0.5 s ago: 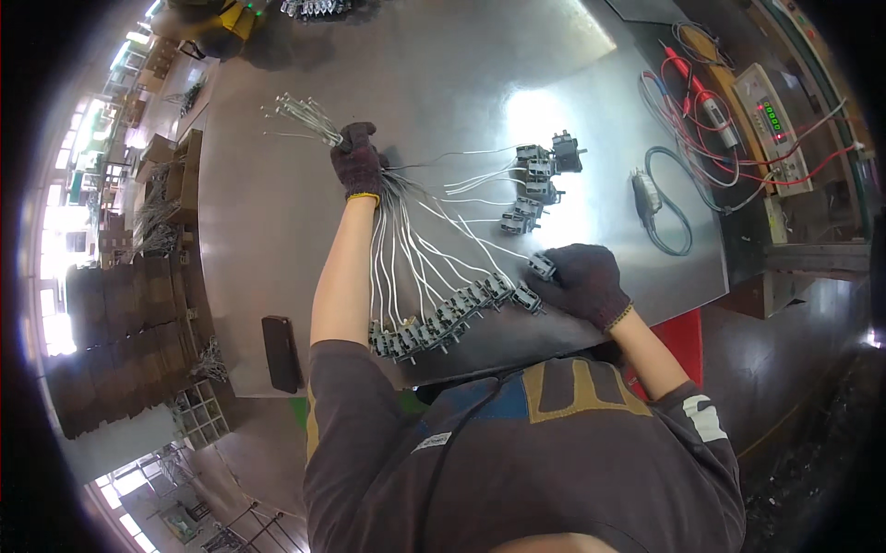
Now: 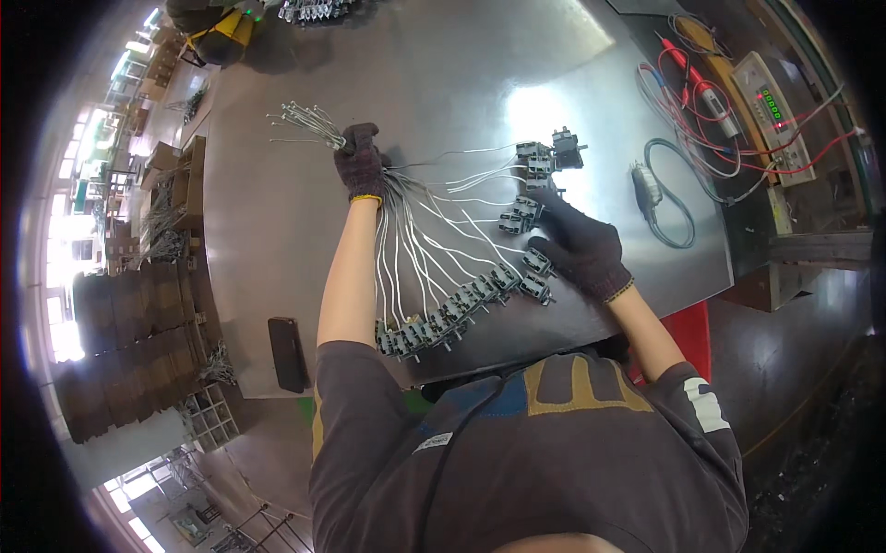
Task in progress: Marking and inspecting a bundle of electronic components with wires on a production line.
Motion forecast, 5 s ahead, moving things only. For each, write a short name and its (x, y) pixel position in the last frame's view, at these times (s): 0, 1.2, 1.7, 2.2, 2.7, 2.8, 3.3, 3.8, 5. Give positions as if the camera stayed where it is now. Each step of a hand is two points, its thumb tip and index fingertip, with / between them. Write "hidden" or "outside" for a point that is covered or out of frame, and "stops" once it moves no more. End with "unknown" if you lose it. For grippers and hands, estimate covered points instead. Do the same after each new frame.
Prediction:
bundle of white wires with grey components: (426, 249) (424, 246) (434, 237) (432, 238) (443, 241) (446, 239) (453, 236) (444, 223) (453, 228)
red and black test clip with red lead: (688, 77) (688, 77) (688, 77) (688, 77) (675, 62) (674, 54) outside (552, 52) (375, 88)
left hand: (364, 127)/(374, 129) (364, 128)/(372, 125) (358, 128)/(363, 123) (364, 130)/(370, 128) (376, 139)/(378, 132) (371, 134)/(379, 133) (357, 126)/(364, 121) (361, 162)/(317, 138) (347, 118)/(373, 114)
right hand: (536, 244)/(539, 193) (550, 205)/(562, 175) (528, 200)/(535, 167) (690, 110)/(689, 99) (686, 77)/(675, 69) (683, 60)/(673, 47) outside (524, 60)/(534, 61) (346, 113)/(355, 99)

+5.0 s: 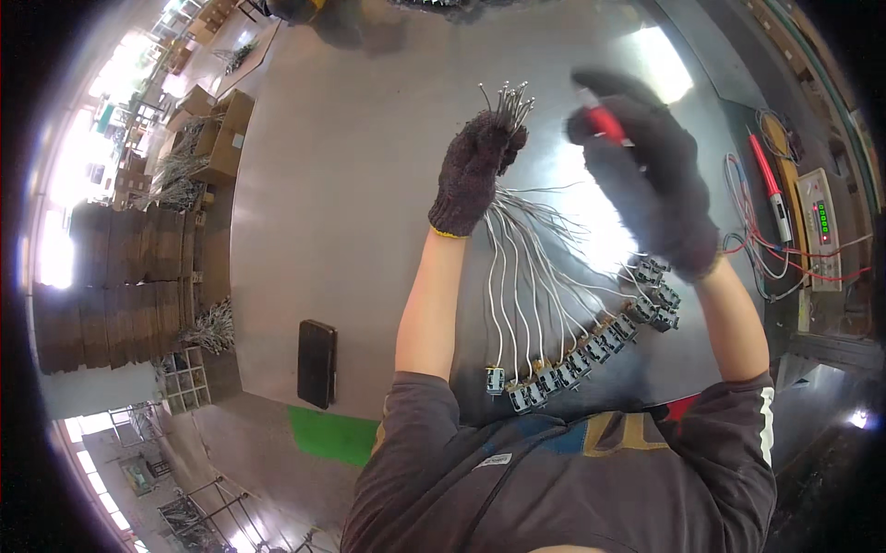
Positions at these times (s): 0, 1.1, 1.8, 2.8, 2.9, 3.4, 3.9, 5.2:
bundle of white wires with grey components: (547, 270) (542, 267) (541, 269) (528, 261) (524, 258) (515, 249) (520, 246) (535, 227)
red and black test clip with red lead: (616, 135) (540, 144) (515, 135) (561, 170) (557, 158) (572, 120) (588, 133) (621, 147)
left hand: (495, 128)/(514, 131) (506, 125)/(518, 137) (504, 128)/(517, 137) (484, 150)/(476, 137) (481, 140)/(482, 132) (498, 112)/(503, 123) (505, 113)/(511, 117) (513, 392)/(503, 397)
right hand: (578, 146)/(570, 127) (543, 156)/(548, 142) (526, 143)/(535, 134) (722, 284)/(717, 277) (705, 293)/(701, 283) (691, 248)/(693, 247) (691, 178)/(691, 160) unknown

